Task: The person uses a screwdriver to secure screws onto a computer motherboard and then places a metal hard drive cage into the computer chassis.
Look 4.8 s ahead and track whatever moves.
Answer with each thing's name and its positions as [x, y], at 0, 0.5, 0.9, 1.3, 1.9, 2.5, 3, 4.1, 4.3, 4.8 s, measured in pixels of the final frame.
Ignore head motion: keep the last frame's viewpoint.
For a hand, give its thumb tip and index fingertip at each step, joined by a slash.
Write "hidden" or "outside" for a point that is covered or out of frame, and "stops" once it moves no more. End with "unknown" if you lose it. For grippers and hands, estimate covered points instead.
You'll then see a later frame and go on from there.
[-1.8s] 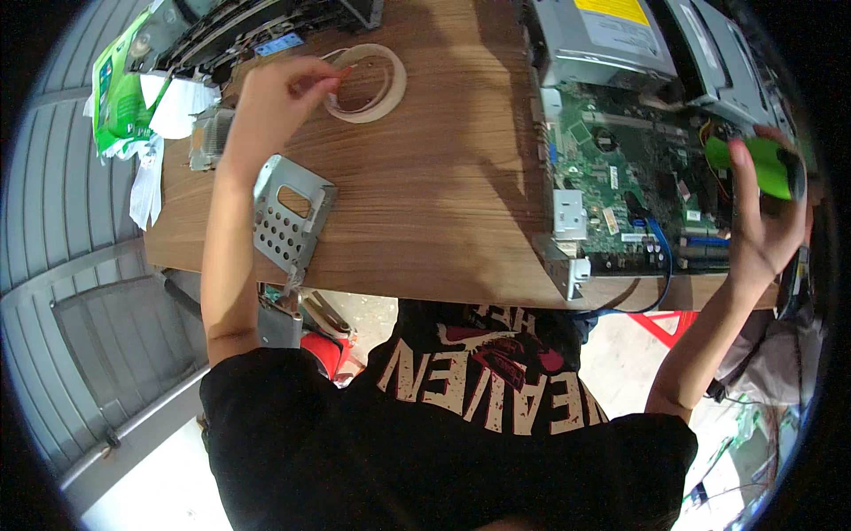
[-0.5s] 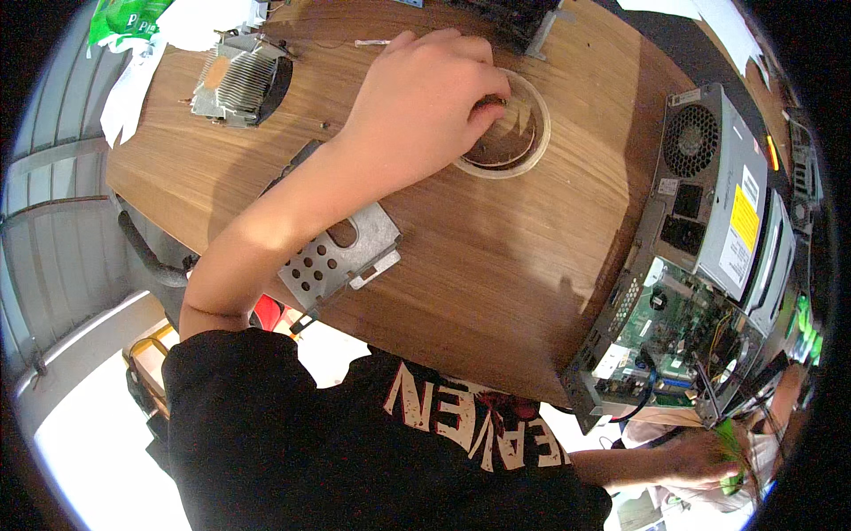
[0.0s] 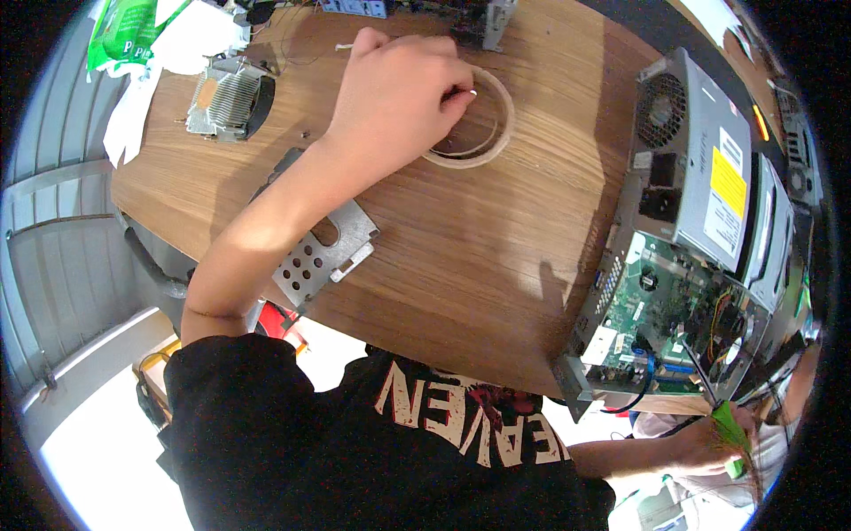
green-handled screwdriver: [722, 416] [698, 445] [655, 474] [651, 469] [652, 456] [652, 454] [663, 449] [647, 426] stops
small metal screw: [473, 93] [604, 337] [628, 435] [629, 436] [636, 425] [632, 423] [615, 374] [620, 390] [622, 392] hidden
left hand: [464, 95]/[456, 86] [581, 348]/[600, 325] [616, 429]/[610, 431] [617, 442]/[622, 430] [631, 427]/[629, 417] [627, 433]/[625, 413] [591, 369]/[601, 353] [466, 288]/[479, 283] [466, 288]/[478, 284] [570, 350]/[583, 341]
right hand: [734, 464]/[744, 434] [707, 496]/[729, 443] [658, 530]/[684, 484] [650, 530]/[678, 485] [650, 517]/[678, 476] [655, 512]/[678, 473] [683, 492]/[694, 462] [642, 439]/[682, 421] [637, 456]/[684, 430] [620, 441]/[658, 417]

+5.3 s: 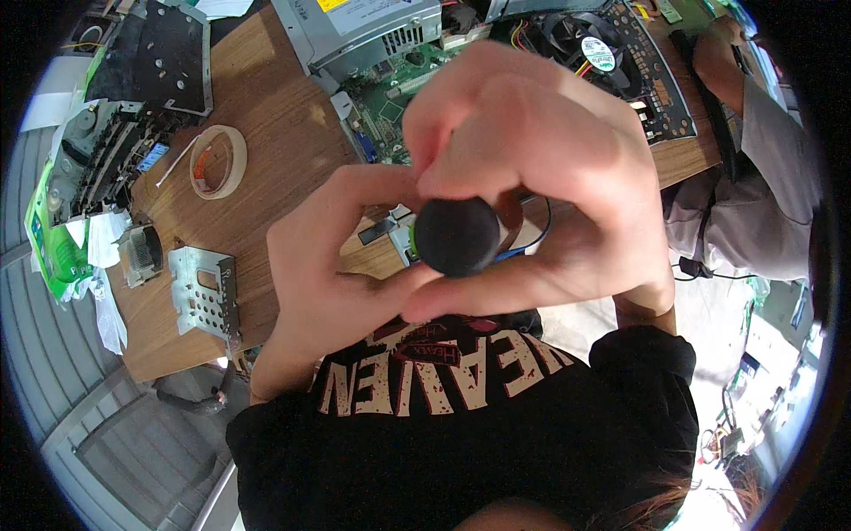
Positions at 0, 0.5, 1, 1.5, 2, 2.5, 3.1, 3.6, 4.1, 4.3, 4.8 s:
green-handled screwdriver: [453, 235] [450, 214] [443, 238] [448, 255] [463, 193] [440, 221] [431, 181] [425, 229] [431, 259] [424, 253] [491, 228]
left hand: [453, 250]/[413, 182] [461, 259]/[448, 176] [455, 264]/[465, 191] [418, 252]/[426, 192] [437, 228]/[430, 178] [446, 242]/[434, 194] [416, 227]/[422, 172] [447, 239]/[430, 188] [444, 257]/[434, 194] [426, 243]/[424, 194] [433, 238]/[437, 188]
right hand: [438, 305]/[403, 183] [441, 295]/[432, 176] [476, 261]/[426, 188] [475, 309]/[413, 257] [486, 261]/[402, 159] [406, 283]/[403, 170] [421, 243]/[394, 133] [461, 242]/[415, 150] [410, 291]/[435, 192] [455, 282]/[389, 191] [422, 292]/[461, 208]

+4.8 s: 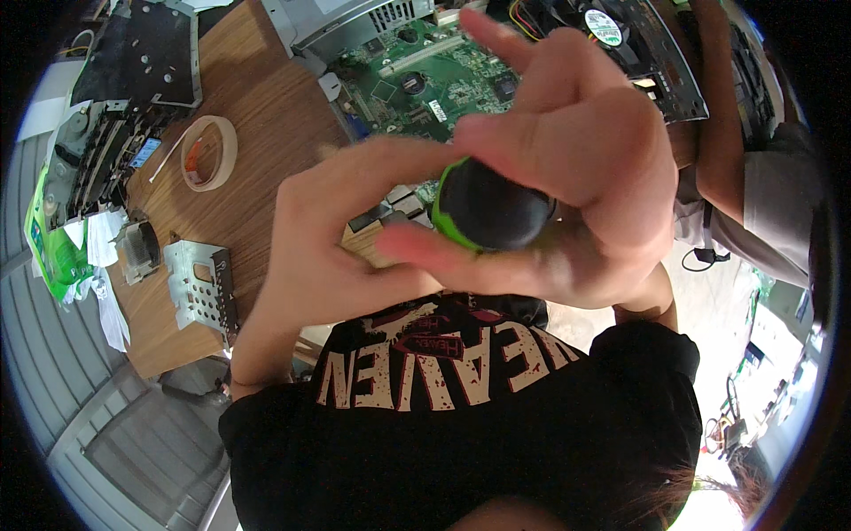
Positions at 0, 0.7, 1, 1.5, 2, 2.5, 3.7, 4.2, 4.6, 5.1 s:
green-handled screwdriver: [481, 206] [488, 199] [460, 218] [438, 259] [447, 252] [464, 225] [546, 206] [554, 214] [496, 191] [454, 287]
small metal screw: hidden hidden hidden hidden hidden hidden [442, 214] [446, 217] [415, 188] hidden
left hand: [423, 219]/[424, 165] [491, 240]/[493, 169] [482, 259]/[455, 196] [451, 274]/[476, 196] [420, 260]/[435, 203] [456, 270]/[465, 174] [277, 168]/[291, 151] [278, 167]/[294, 149] [279, 172]/[295, 154] [453, 282]/[444, 233]
right hand: [405, 277]/[437, 180] [482, 266]/[503, 135] [428, 231]/[490, 116] [498, 344]/[423, 307] [510, 323]/[464, 227] [502, 276]/[469, 143] [642, 177]/[664, 137] [615, 227]/[646, 235] [599, 210]/[526, 115] [438, 348]/[426, 313]

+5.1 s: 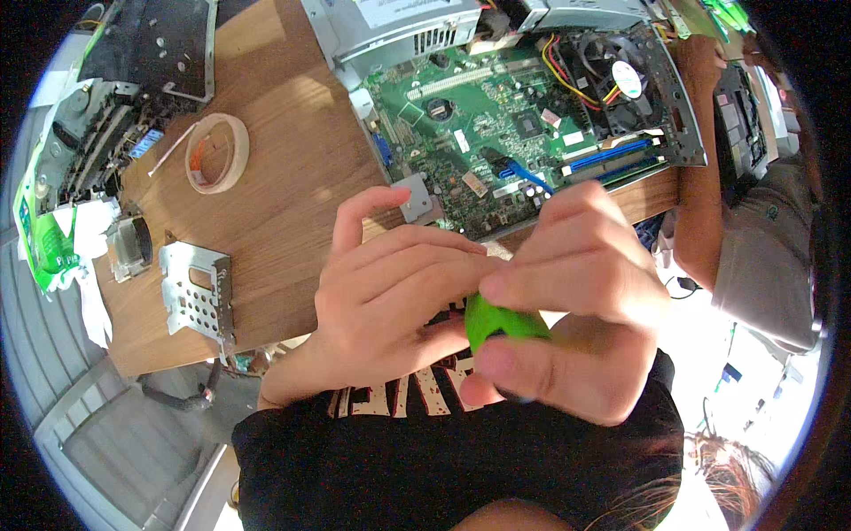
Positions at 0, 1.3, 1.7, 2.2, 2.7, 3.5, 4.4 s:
green-handled screwdriver: [497, 327] hidden hidden hidden hidden [473, 285] [551, 241]
left hand: [485, 317]/[485, 274] [480, 295]/[466, 263] [464, 291]/[454, 258] [461, 248]/[431, 183] [459, 265]/[424, 195] [459, 284]/[404, 191] [482, 275]/[464, 215]
right hand: [481, 381]/[496, 359] [500, 500]/[521, 426] [462, 507]/[488, 435] [399, 472]/[411, 430] [376, 431]/[390, 394] [501, 436]/[524, 325] [685, 268]/[659, 269]

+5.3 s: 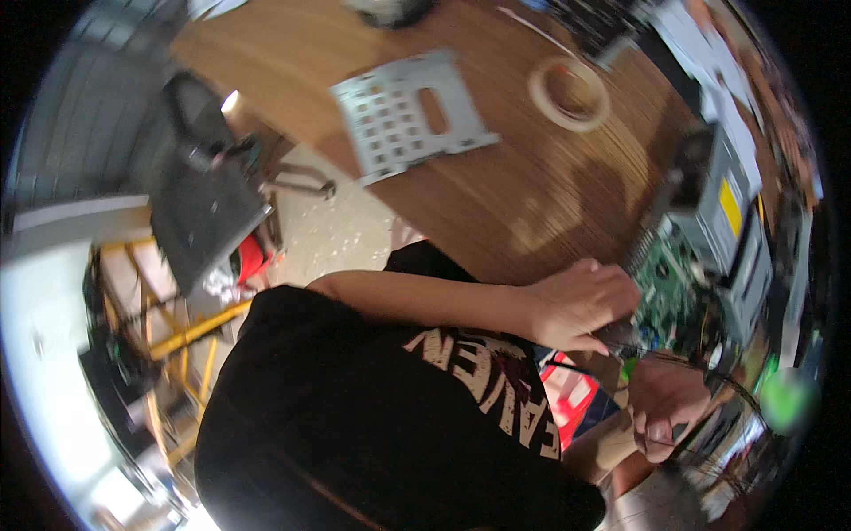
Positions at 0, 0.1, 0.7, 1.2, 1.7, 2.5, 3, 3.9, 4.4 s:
green-handled screwdriver: [629, 370] [631, 361] [661, 364] [662, 387] [651, 381] [628, 398] [627, 407] [610, 463] [598, 449]
small metal screw: hidden hidden hidden [608, 334] [594, 339] [589, 337] [589, 337] hidden hidden
left hand: [596, 356]/[629, 316] [593, 350]/[625, 315] [582, 337]/[617, 313] [574, 346]/[612, 312] [585, 345]/[606, 318] [565, 342]/[595, 335] [570, 349]/[600, 336] [574, 345]/[611, 316] [539, 276]/[590, 246]
right hand: [651, 427]/[648, 427] [646, 422]/[647, 427] [704, 410]/[675, 415] [716, 432]/[694, 443] [703, 415]/[694, 418] [694, 430]/[689, 431] [688, 428]/[685, 431] [650, 504]/[633, 499] [637, 495]/[623, 490]

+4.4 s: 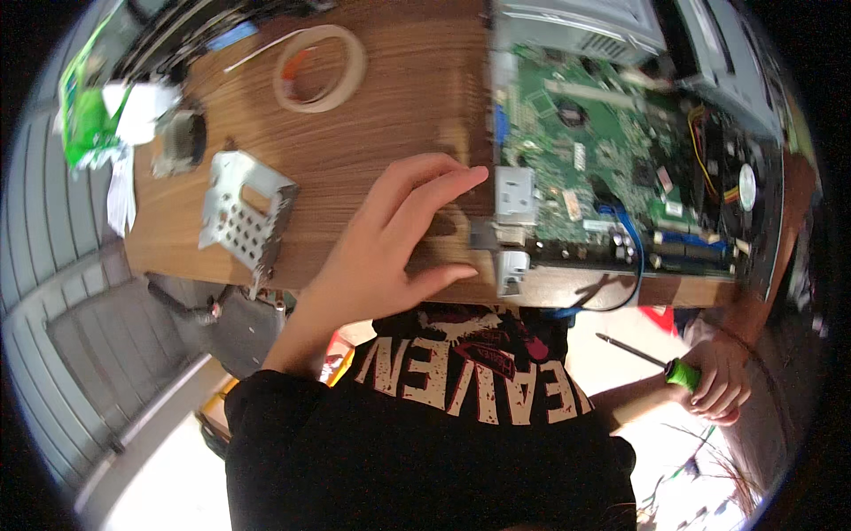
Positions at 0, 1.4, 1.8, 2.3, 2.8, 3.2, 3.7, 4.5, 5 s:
green-handled screwdriver: [677, 372] [716, 336] [703, 355] [682, 381] [669, 378] [664, 375] [653, 377] [654, 359] [658, 349]
small metal screw: hidden [303, 91] hidden hidden hidden hidden [616, 200] [644, 216] [645, 218]
left hand: [454, 258]/[471, 193] [281, 99]/[280, 82] [317, 100]/[311, 96] [291, 92]/[283, 88] [296, 88]/[292, 82] [288, 108]/[279, 102] [583, 166]/[608, 153] [625, 201]/[631, 200] [636, 213]/[645, 202]

